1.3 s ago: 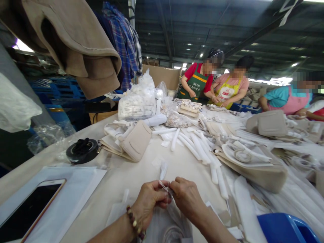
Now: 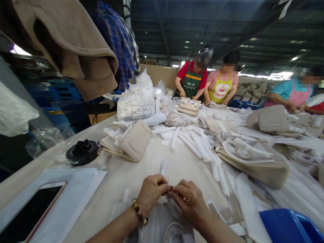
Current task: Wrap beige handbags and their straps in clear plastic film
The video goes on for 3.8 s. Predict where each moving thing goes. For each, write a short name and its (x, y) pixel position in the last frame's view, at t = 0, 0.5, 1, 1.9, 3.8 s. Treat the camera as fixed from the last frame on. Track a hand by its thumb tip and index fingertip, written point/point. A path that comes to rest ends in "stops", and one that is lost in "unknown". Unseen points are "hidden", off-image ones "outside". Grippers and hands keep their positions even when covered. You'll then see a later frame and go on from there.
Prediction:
small hang tag with string: hidden hidden (181, 193) (186, 184) hidden
beige handbag with wrapped straps: (162, 228) (162, 228) (162, 228) (162, 228) outside
left hand: (170, 186)/(168, 191) (168, 189)/(165, 192) (184, 188)/(182, 196) (176, 198)/(176, 200) (121, 208)/(118, 219)
right hand: (170, 190)/(170, 195) (177, 190)/(179, 196) (177, 196)/(176, 188) (177, 195)/(178, 192) outside

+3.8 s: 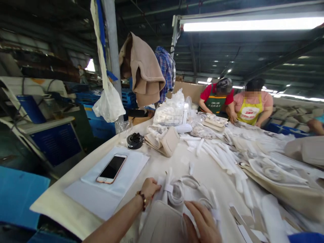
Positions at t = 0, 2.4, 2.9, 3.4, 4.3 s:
beige handbag with wrapped straps: (167, 217) hidden hidden (175, 189) (162, 196)

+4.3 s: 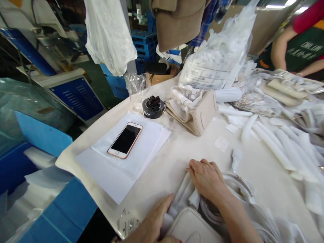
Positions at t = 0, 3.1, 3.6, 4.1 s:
beige handbag with wrapped straps: (195, 223) outside outside outside
left hand: (174, 239)/(172, 196) outside outside outside
right hand: (190, 167)/(190, 171) outside outside outside

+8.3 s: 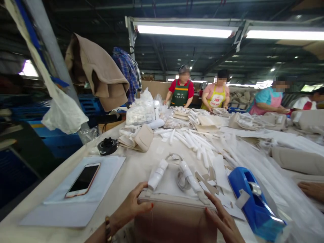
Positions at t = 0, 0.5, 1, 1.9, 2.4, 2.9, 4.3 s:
beige handbag with wrapped straps: (176, 211) (175, 206) (175, 201) (174, 202) (175, 201) (175, 201) (183, 190)
left hand: (151, 204)/(153, 186) (156, 199)/(156, 191) (157, 191)/(155, 193) (163, 174)/(159, 173) (162, 169)/(154, 163) (167, 173)/(168, 170) (179, 163)/(179, 168)

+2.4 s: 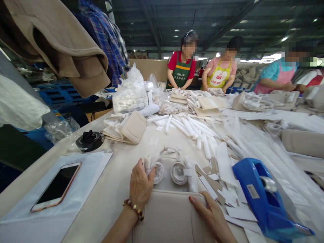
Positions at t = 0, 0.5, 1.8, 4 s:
beige handbag with wrapped straps: (170, 209) (169, 210) (180, 192) hidden
left hand: (153, 169)/(143, 161) (159, 174)/(162, 169) (175, 159)/(175, 164) unknown
right hand: (192, 196)/(194, 202) (191, 195)/(192, 199) outside/(245, 234) (304, 223)/(293, 213)

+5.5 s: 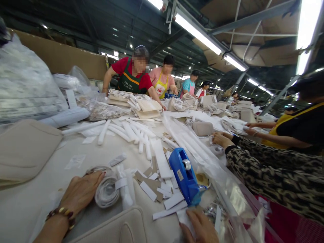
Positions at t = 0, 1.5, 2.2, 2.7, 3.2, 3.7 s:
beige handbag with wrapped straps: (109, 221) (105, 233) (105, 237) outside outside (108, 227)
strip of clear plastic film: hidden hidden (162, 206) (143, 200) (146, 192) (153, 182)
left hand: (104, 175)/(103, 184) (103, 175)/(103, 183) (104, 174)/(103, 182) (108, 181)/(102, 181) (112, 179)/(109, 176) (110, 178)/(108, 180)

